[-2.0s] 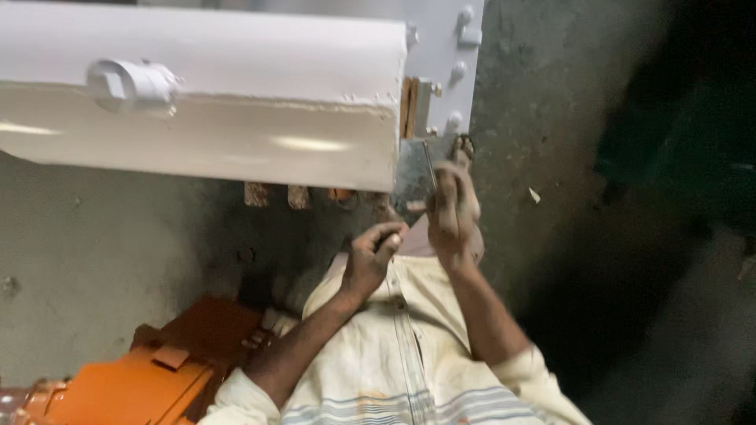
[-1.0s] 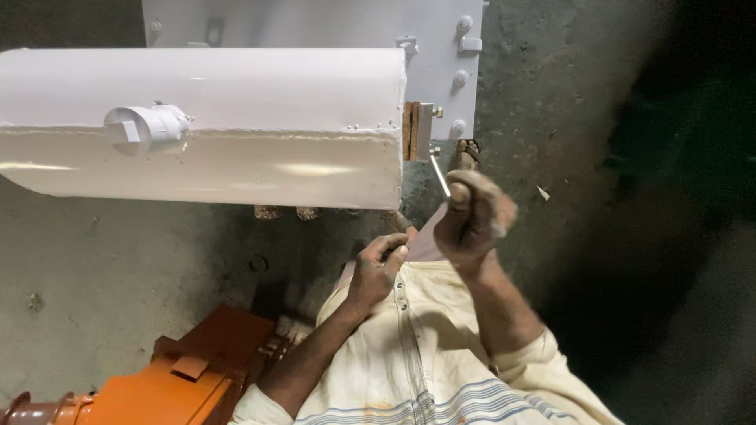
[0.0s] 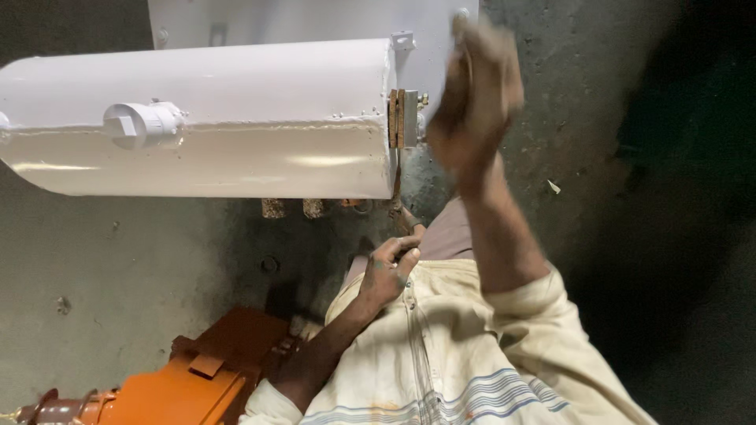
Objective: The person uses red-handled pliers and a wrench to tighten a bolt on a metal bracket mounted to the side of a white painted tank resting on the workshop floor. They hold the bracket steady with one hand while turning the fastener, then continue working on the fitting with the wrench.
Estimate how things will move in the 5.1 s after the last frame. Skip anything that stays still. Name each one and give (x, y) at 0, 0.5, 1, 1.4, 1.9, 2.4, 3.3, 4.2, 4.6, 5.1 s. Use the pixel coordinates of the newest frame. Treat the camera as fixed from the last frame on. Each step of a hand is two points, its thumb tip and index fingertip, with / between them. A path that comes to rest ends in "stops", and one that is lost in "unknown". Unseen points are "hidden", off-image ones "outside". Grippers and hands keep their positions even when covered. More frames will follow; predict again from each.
steel wrench: (439, 116) (418, 145) (435, 140) (405, 130) (404, 183) (405, 115) (430, 155) (473, 116) (497, 167) (481, 198)
left hand: (419, 250)/(420, 235) (410, 258)/(411, 247) (413, 254)/(413, 244) (392, 270)/(392, 262) (391, 276)/(396, 268) (398, 264)/(399, 255) (420, 254)/(421, 243) (429, 242)/(430, 228) (481, 201)/(475, 187) (413, 250)/(418, 253)
right hand: (456, 49)/(451, 23) (409, 119)/(400, 106) (436, 131)/(475, 96) (408, 66)/(394, 58) (401, 218)/(416, 189) (416, 19)/outside (434, 154)/(448, 138) (491, 40)/(476, 37) (519, 95)/(510, 92) (494, 198)/(488, 192)

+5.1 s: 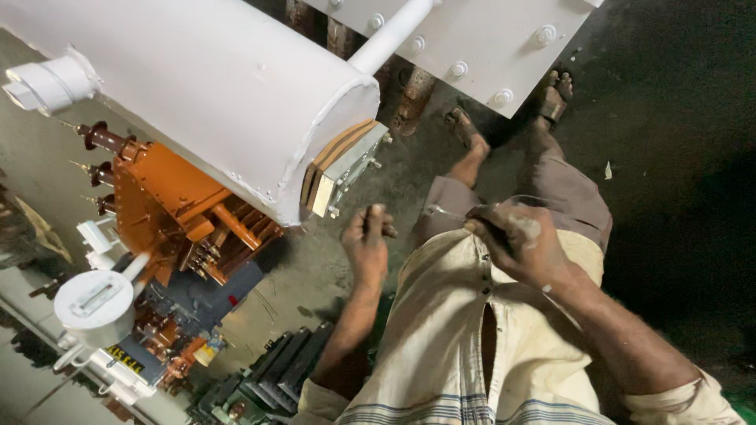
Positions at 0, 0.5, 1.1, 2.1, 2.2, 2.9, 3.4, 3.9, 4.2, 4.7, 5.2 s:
steel wrench: (458, 217) (485, 192) (437, 156) (404, 133) (410, 129) (459, 153) (379, 218) (487, 159) (439, 175) (388, 201) (493, 106)
left hand: (385, 209)/(391, 210) (373, 174)/(388, 169) (399, 227)/(400, 226) (395, 173)/(410, 144) (389, 180)/(402, 150) (407, 206)/(425, 190) (386, 192)/(405, 183) (371, 198)/(385, 188) (381, 221)/(393, 209) (404, 217)/(417, 204) (379, 217)/(388, 205)
right hand: (469, 227)/(471, 214) (498, 204)/(504, 196) (483, 153)/(462, 131) (451, 108)/(406, 112) (453, 102)/(412, 112) (471, 179)/(493, 141) (398, 248)/(414, 200) (502, 165)/(502, 132) (444, 188)/(445, 178) (404, 220)/(400, 216) (546, 29)/(533, 11)

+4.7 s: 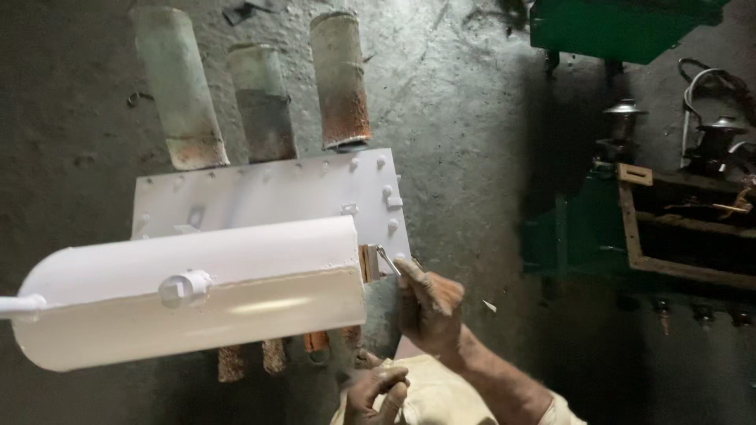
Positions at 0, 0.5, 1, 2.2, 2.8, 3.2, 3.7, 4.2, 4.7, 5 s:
steel wrench: (392, 266) (393, 255) (381, 242) (380, 257) (383, 282) (383, 275) (386, 241) (383, 299) (382, 304) (388, 287)
left hand: (402, 386)/(401, 373) (384, 394)/(383, 382) (386, 402)/(383, 386) (380, 402)/(379, 389) (381, 395)/(378, 382) (383, 393)/(379, 379) (389, 390)/(384, 378) (394, 396)/(392, 383) (388, 350)/(418, 338) (394, 358)/(414, 364)
right hand: (406, 279)/(403, 257) (388, 212)/(378, 215) (372, 174)/(366, 161) (375, 223)/(367, 220) (390, 298)/(389, 283) (392, 301)/(384, 282) (371, 166)/(361, 166) (388, 297)/(393, 279) (379, 351)/(408, 320) (381, 321)/(389, 313)

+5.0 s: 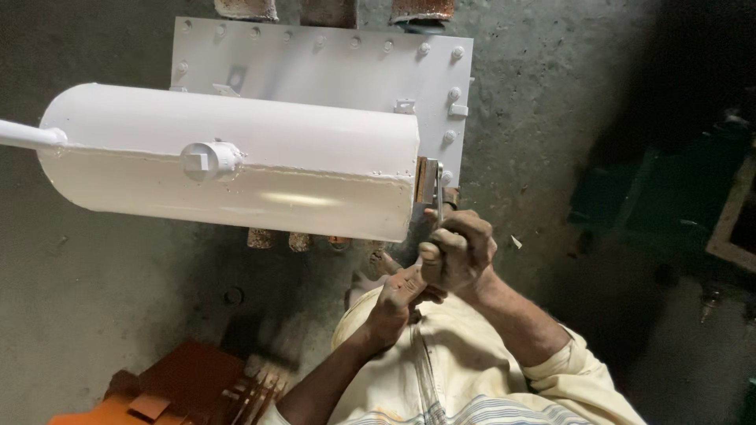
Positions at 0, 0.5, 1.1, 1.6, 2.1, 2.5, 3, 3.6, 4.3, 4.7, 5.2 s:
steel wrench: (439, 203) (460, 163) (444, 197) (452, 202) (453, 154) (450, 203) (453, 190) (445, 194) (446, 130) (436, 169) (434, 190)
left hand: (423, 273)/(442, 284) (423, 276)/(439, 279) (418, 302)/(425, 299) (410, 290)/(416, 287) (416, 294)/(420, 293) (422, 304)/(424, 300) (427, 290)/(430, 287) (425, 307)/(429, 304) (414, 311)/(414, 303) (430, 312)/(430, 305) (424, 309)/(424, 300)
right hand: (422, 237)/(434, 232) (475, 127)/(463, 107) (451, 192)/(443, 174) (483, 233)/(481, 204) (464, 118)/(452, 104) (453, 238)/(463, 216) (475, 193)/(470, 181) (464, 216)/(457, 195) (449, 57)/(435, 40) (449, 153)/(434, 149) (432, 204)/(435, 184)

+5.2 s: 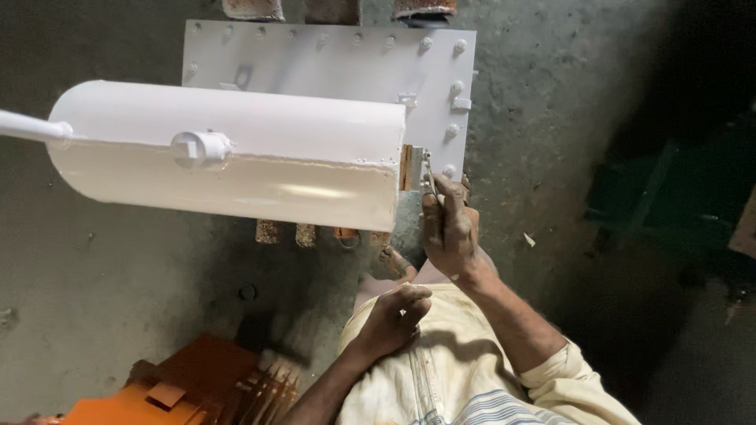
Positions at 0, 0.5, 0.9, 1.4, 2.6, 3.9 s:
steel wrench: (432, 184) (439, 220) (448, 201) (455, 211) (422, 197) (432, 228)
left hand: (425, 303)/(426, 295) (432, 307)/(425, 291) (398, 182)/(405, 168) (439, 134)/(424, 145) (458, 274)/(413, 217) (435, 298)/(409, 250)
right hand: (430, 198)/(434, 178) (447, 229)/(442, 217) (455, 203)/(448, 197) (463, 214)/(457, 205) (435, 194)/(423, 176) (430, 259)/(441, 229)

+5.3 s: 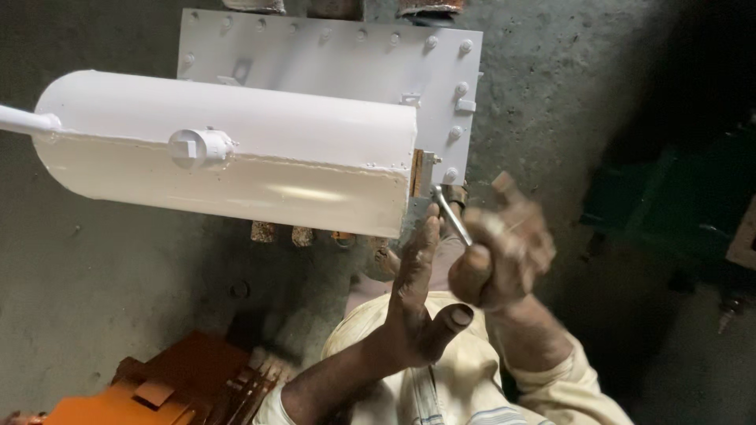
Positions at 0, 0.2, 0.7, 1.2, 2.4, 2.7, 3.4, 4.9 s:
steel wrench: (456, 224) (459, 164) (447, 227) (450, 157) (425, 238) (428, 247) (445, 164) (437, 241)
left hand: (464, 315)/(429, 224) (451, 311)/(430, 236) (433, 308)/(420, 245) (424, 313)/(412, 251) (455, 281)/(424, 217) (458, 279)/(426, 211) (408, 323)/(443, 295) (396, 326)/(411, 319)
right hand: (472, 240)/(480, 221) (495, 77)/(481, 54) (461, 249)/(460, 231) (449, 70)/(441, 69) (410, 266)/(440, 230) (413, 265)/(438, 232) (458, 57)/(447, 39) (444, 262)/(450, 232)

